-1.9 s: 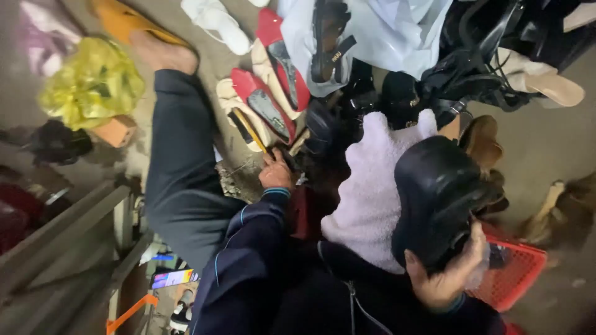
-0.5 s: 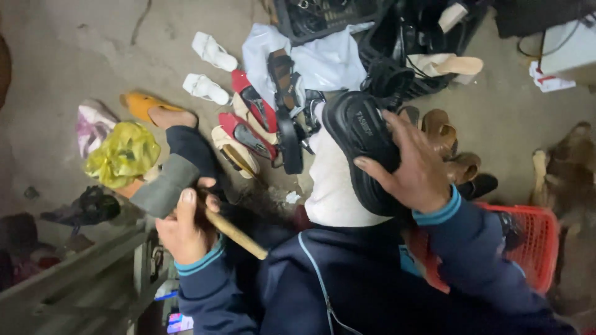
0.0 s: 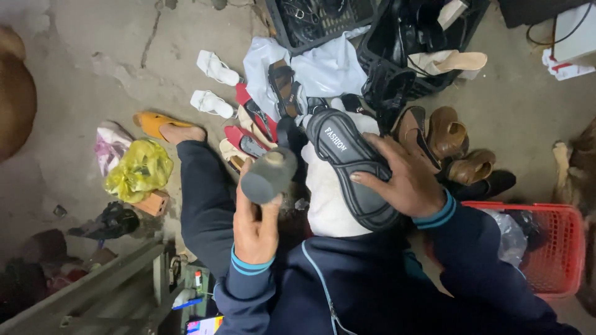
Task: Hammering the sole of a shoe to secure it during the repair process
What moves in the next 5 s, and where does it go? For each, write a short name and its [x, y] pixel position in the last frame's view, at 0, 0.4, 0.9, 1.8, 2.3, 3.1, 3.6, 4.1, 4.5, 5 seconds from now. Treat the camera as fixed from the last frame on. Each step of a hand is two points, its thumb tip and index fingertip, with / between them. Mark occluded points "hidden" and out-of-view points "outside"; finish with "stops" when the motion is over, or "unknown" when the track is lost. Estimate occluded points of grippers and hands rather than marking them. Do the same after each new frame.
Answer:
black strappy sandal: [354, 169] [352, 170] [348, 169] [354, 171] [353, 174] [350, 164] [341, 158] [327, 155] stops
rubber mallet with wooden handle: [268, 177] [275, 180] [309, 168] [284, 123] [319, 142] [315, 145] [298, 139] [327, 145] [338, 145] [362, 153]
left hand: [272, 195]/[244, 164] [288, 199]/[278, 179] [306, 184]/[304, 170] [283, 143]/[286, 148] [316, 158]/[303, 144] [308, 170]/[303, 185] [295, 166]/[298, 176] [326, 165]/[313, 153] [328, 171]/[322, 154] [350, 173]/[340, 152]
right hand: [351, 174]/[363, 129] [352, 182]/[365, 134] [351, 178]/[362, 134] [352, 176]/[357, 134] [349, 179]/[354, 135] [377, 179]/[386, 142] [362, 158]/[381, 131] [350, 160]/[356, 144] [352, 164]/[359, 153] [351, 167]/[373, 141]

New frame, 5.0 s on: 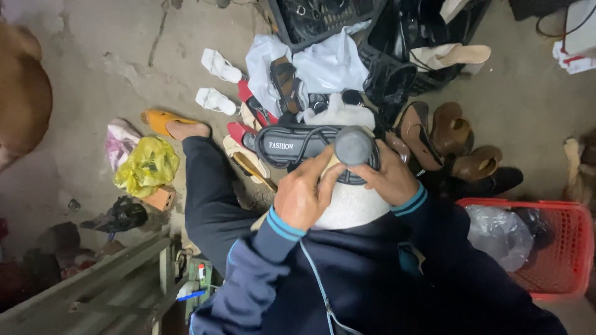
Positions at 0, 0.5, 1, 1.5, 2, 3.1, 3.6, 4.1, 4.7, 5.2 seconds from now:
black strappy sandal: [319, 151] [315, 153] [329, 148] [343, 131] [344, 134] [363, 91] [372, 99] [381, 104] [384, 116] [399, 122]
rubber mallet with wooden handle: [353, 147] [332, 144] [309, 154] [317, 157] [310, 159] [299, 160] [309, 161] [298, 156] [304, 172] [318, 165]
left hand: [341, 167]/[332, 147] [328, 165]/[317, 148] [298, 182]/[297, 167] [310, 179]/[304, 161] [306, 187]/[302, 170] [297, 183]/[299, 188] [304, 180]/[299, 163] [294, 179]/[295, 187] [296, 195]/[302, 192] [311, 188]/[306, 168]
right hand: [343, 162]/[369, 136] [342, 161]/[356, 143] [357, 156]/[375, 134] [367, 158]/[386, 134] [317, 120]/[319, 85] [374, 69]/[410, 37] [377, 70]/[401, 59] [390, 101]/[424, 78] [403, 113]/[440, 94] [462, 121]/[474, 94]

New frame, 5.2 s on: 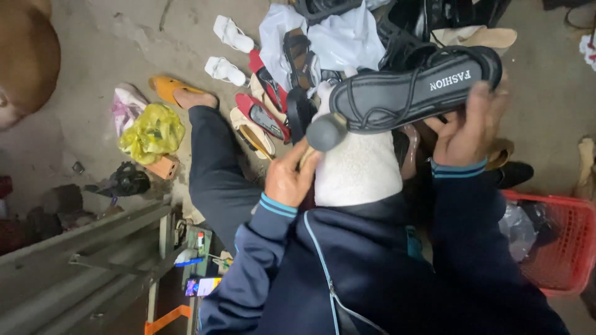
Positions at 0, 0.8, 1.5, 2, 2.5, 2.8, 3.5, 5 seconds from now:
black strappy sandal: [414, 91] [398, 134] [363, 136] [309, 145] [297, 132] [328, 139] [320, 129] [362, 137]
rubber mallet with wooden handle: [326, 132] [302, 128] [288, 132] [297, 165] [314, 159] [325, 159] [324, 142] [246, 117]
left hand: [317, 155]/[313, 135] [304, 156]/[306, 147] [288, 159]/[283, 147] [280, 188]/[281, 194] [300, 182]/[295, 161] [307, 171]/[306, 148] [313, 163]/[308, 141] [252, 140]/[270, 162]
right hand: [482, 90]/[497, 65] [424, 168]/[465, 135] [385, 169]/[407, 135] [329, 183]/[345, 145] [331, 162]/[330, 128] [350, 175]/[359, 135] [334, 164]/[338, 114] [361, 149]/[364, 120]

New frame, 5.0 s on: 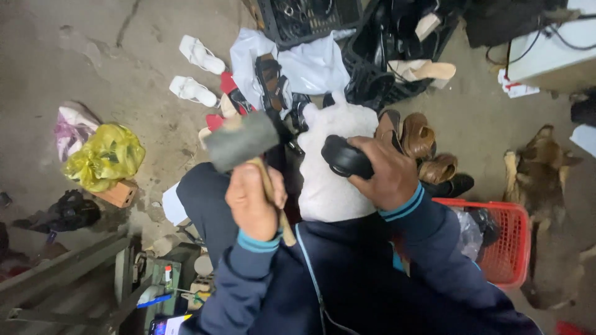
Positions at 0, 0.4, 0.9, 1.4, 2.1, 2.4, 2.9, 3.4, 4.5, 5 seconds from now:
black strappy sandal: [350, 158] [354, 165] [359, 157] [396, 162] [371, 160] [368, 162] [333, 152] [353, 161] [334, 146] [341, 144]
rubber mallet with wooden handle: [242, 142] [290, 159] [252, 174] [303, 179] [325, 159] [340, 165] [310, 168] [316, 167] [302, 156] [276, 133]
left hand: [249, 165]/[267, 187] [284, 184]/[288, 213] [263, 212]/[273, 219] [311, 212]/[309, 215] [308, 185]/[305, 198] [329, 188]/[328, 176] [299, 192]/[299, 177] [297, 189]/[295, 163] [296, 180]/[294, 194] [283, 160]/[289, 173]
right hand: [349, 169]/[352, 143] [339, 173]/[353, 144] [347, 176]/[370, 138] [392, 178]/[432, 152] [390, 174]/[423, 136] [389, 186]/[406, 149] [360, 175]/[376, 146] [381, 185]/[393, 156] [324, 164]/[335, 117] [335, 164]/[347, 120]

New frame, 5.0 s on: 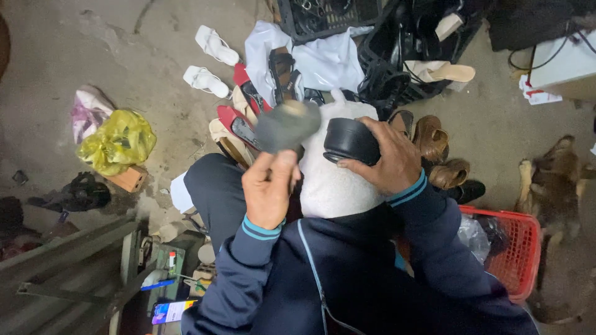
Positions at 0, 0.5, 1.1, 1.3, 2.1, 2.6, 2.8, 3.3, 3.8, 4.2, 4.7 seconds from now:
black strappy sandal: [352, 142] [361, 142] [375, 146] [374, 148] [368, 169] [366, 168] [365, 161] [362, 134] [365, 133] [359, 145] [359, 149]
rubber mallet with wooden handle: [287, 128] [295, 114] [299, 122] [311, 129] [326, 141] [311, 144] [332, 158] [322, 155] [290, 162] [317, 173] [320, 169]
left hand: [291, 155]/[297, 168] [288, 141]/[300, 133] [294, 148]/[304, 142] [306, 150]/[313, 142] [320, 163]/[326, 176] [311, 170]/[318, 187] [321, 180]/[324, 194] [313, 175]/[322, 183] [293, 187]/[298, 208] [312, 196]/[304, 206] [309, 195]/[308, 192]
right hand: [344, 163]/[360, 119] [351, 164]/[363, 115] [360, 140]/[357, 92] [357, 128]/[353, 90] [370, 106]/[378, 105] [380, 109]/[387, 107] [390, 102]/[399, 103] [373, 73]/[393, 65] [398, 81]/[406, 71] [355, 109]/[375, 74] [345, 120]/[373, 75]

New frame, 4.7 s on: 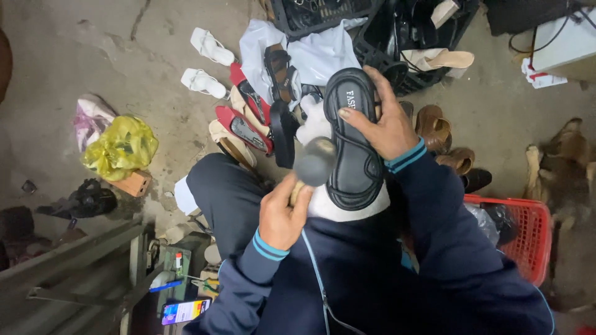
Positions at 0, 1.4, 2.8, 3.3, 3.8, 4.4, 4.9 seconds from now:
black strappy sandal: [353, 140] [348, 152] [349, 156] [349, 157] [349, 157] [342, 155] [343, 159]
rubber mallet with wooden handle: [316, 162] [301, 147] [308, 149] [285, 128] [309, 133] [304, 128] [304, 137]
left hand: [305, 188]/[305, 186] [300, 166]/[300, 147] [302, 171]/[303, 159] [286, 151]/[288, 145] [301, 158]/[297, 138] [299, 151]/[299, 140] [297, 163]/[296, 145]
right hand: [337, 111]/[363, 64] [350, 126]/[360, 82] [350, 133]/[348, 95] [358, 138]/[348, 134] [361, 140]/[338, 143] [322, 167]/[343, 136] [339, 181]/[337, 131]

